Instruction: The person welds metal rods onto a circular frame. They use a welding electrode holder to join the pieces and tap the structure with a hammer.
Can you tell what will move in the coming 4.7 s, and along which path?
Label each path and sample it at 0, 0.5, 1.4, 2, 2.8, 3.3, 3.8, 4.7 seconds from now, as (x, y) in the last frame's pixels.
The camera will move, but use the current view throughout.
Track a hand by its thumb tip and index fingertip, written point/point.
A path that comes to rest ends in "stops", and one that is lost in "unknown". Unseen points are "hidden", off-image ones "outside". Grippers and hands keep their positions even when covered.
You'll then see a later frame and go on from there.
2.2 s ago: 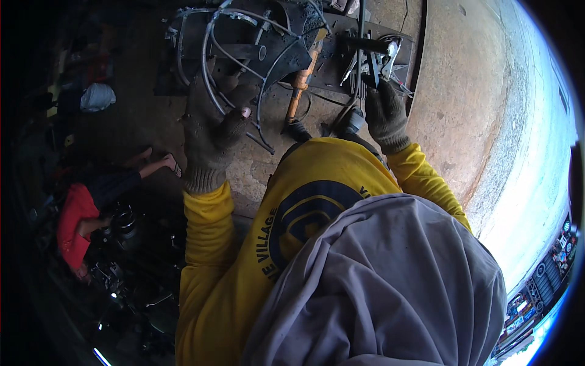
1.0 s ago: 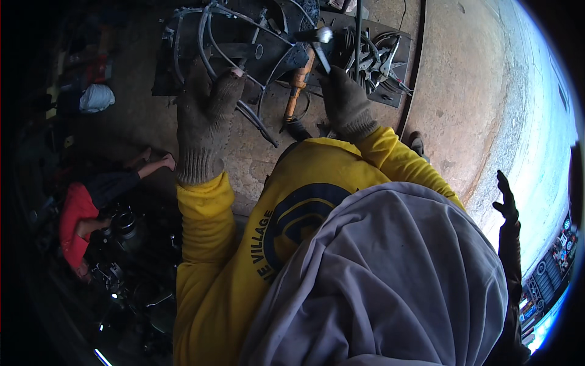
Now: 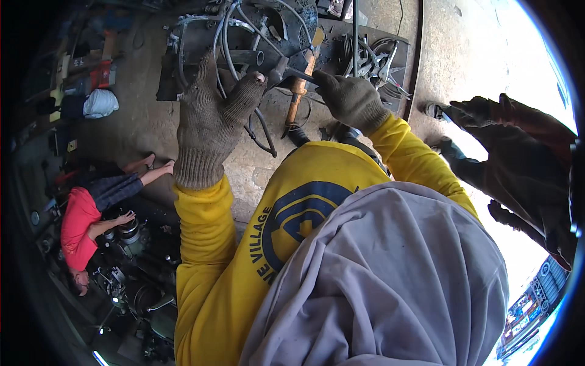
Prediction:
curved metal rod frame: (263, 57) (257, 55) (246, 61) (244, 60) (258, 54) (254, 59) (253, 48) (255, 39)
metal hammer: (287, 71) (326, 38) (313, 39) (361, 60) (322, 53) (342, 65) (332, 69) (314, 60)
left hand: (262, 76)/(230, 62) (250, 69)/(226, 64) (235, 74)/(221, 67) (217, 95)/(201, 75) (222, 52)/(239, 23) (230, 55)/(220, 45) outside outside
right hand: (326, 90)/(318, 77) (330, 80)/(326, 78) (327, 80)/(324, 71) (362, 98)/(362, 90) (337, 92)/(336, 80) (350, 103)/(351, 92) (344, 103)/(344, 94) (330, 95)/(330, 87)

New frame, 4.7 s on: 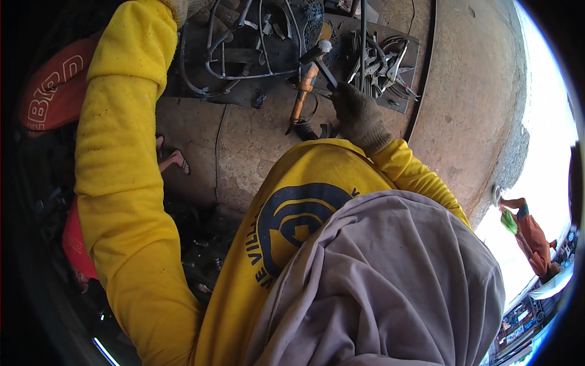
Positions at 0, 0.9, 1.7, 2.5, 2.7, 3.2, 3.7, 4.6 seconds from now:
curved metal rod frame: (254, 41) (255, 36) (254, 36) (253, 38) (243, 41) (215, 74) (245, 50) (269, 52)
metal hammer: (319, 60) (315, 53) (321, 65) (351, 46) (385, 61) (389, 66) (392, 72) (320, 58)
left hand: outside outside outside outside outside (71, 50)/(144, 16) (233, 85)/(232, 26) (262, 86)/(243, 39)
right hand: (334, 97)/(335, 89) (336, 92)/(333, 81) (340, 97)/(340, 83) (355, 86)/(353, 77) (380, 93)/(378, 88) (386, 101)/(386, 96) (386, 105)/(384, 103) (337, 99)/(337, 89)

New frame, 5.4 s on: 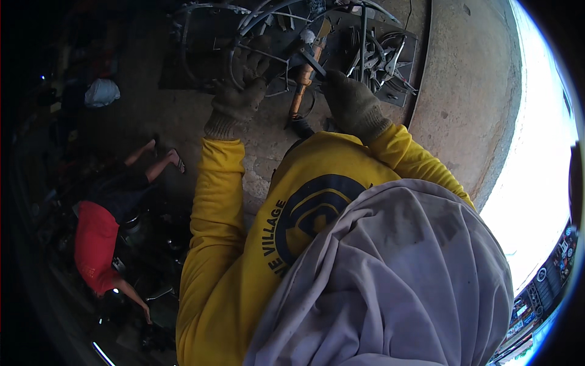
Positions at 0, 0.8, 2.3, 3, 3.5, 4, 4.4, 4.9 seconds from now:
curved metal rod frame: (283, 38) (262, 42) (259, 42) (262, 21) (260, 25) (262, 25) stops
metal hammer: (303, 50) (313, 55) (308, 55) (345, 62) (326, 48) (326, 44) (321, 48) (312, 51)
left hand: (261, 81)/(249, 37) (254, 64)/(235, 29) (261, 73)/(238, 32) (274, 42)/(246, 6) (271, 45)/(241, 15) (273, 47)/(246, 11) (273, 49)/(250, 10) (273, 49)/(252, 11)
right hand: (326, 88)/(326, 81) (327, 95)/(327, 83) (324, 93)/(325, 83) (352, 102)/(355, 92) (339, 91)/(341, 77) (343, 84)/(344, 70) (340, 88)/(336, 75) (338, 86)/(336, 77)

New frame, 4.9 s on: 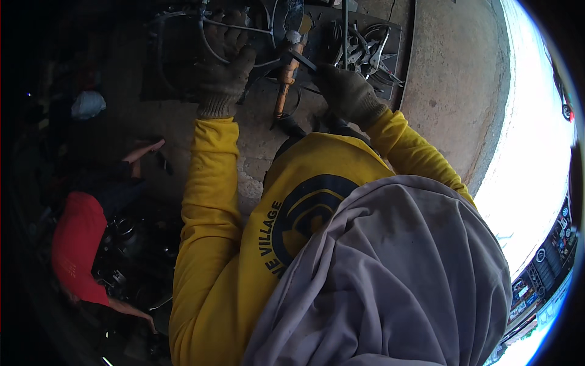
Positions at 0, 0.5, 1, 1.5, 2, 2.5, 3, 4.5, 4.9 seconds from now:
curved metal rod frame: (239, 26) (196, 25) (115, 33) (128, 22) (211, 7) outside (193, 6) (258, 3) outside
metal hammer: (292, 50) (359, 51) (364, 58) (363, 58) (364, 61) (364, 62) (378, 46) outside (474, 22)
left hand: (251, 52)/(226, 15) (216, 47)/(182, 12) (159, 60)/(110, 13) (147, 65)/(117, 5) (150, 43)/(194, 11) (156, 44)/(205, 16) (146, 43)/(179, 31) (252, 22)/outside (182, 27)/(160, 12)
right hand: (320, 85)/(318, 75) (359, 93)/(360, 83) (365, 93)/(366, 87) (363, 90)/(365, 86) (363, 91)/(364, 87) (362, 93)/(364, 90) (369, 85)/(367, 81) (337, 15)/(342, 7) (440, 38)/(435, 36)

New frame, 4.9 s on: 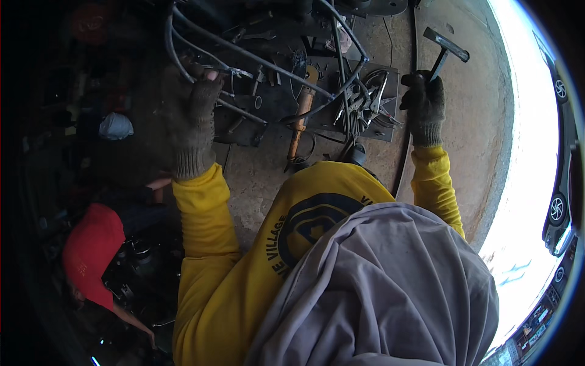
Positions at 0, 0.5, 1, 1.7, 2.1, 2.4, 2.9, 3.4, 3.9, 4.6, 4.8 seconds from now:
curved metal rod frame: (261, 59) (225, 142) (246, 159) (251, 149) (253, 131) (252, 130) (251, 130) (246, 126) stops
metal hammer: (443, 51) (370, 77) (347, 93) (345, 96) (333, 99) (313, 84) (306, 86) (315, 124) (301, 126) (301, 119) (297, 119)
left hand: (211, 83)/(195, 68) (206, 177)/(188, 174) (243, 181)/(228, 190) (249, 166)/(242, 173) (259, 145)/(241, 163) (261, 144)/(236, 162) (263, 147)/(232, 162) (257, 139)/(227, 159) stops
right hand: (416, 75)/(413, 74) (369, 106)/(368, 108) (356, 121)/(359, 122) (355, 127)/(358, 125) (346, 128)/(347, 123) (333, 117)/(331, 108) (332, 112)/(330, 105) (344, 120)/(332, 107) (335, 114)/(316, 107) stops

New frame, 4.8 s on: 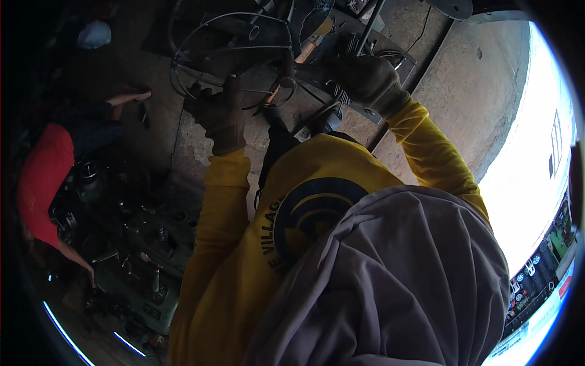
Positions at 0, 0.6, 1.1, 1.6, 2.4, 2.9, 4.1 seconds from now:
curved metal rod frame: (234, 57) (233, 58) (235, 59) (238, 60) (214, 91) (223, 85) (225, 74)
metal hammer: (294, 68) (298, 65) (324, 32) (314, 38) (318, 61) (282, 67) (295, 61)
left hand: (237, 75)/(197, 88) (235, 75)/(203, 87) (235, 75)/(207, 89) (236, 81)/(215, 92) (202, 109)/(214, 106) (227, 98)/(238, 97) (239, 96)/(242, 94)
right hand: (338, 75)/(327, 60) (341, 73)/(328, 57) (336, 77)/(336, 54) (332, 78)/(333, 65) (335, 94)/(336, 80) (308, 94)/(305, 75) (313, 87)/(309, 67)

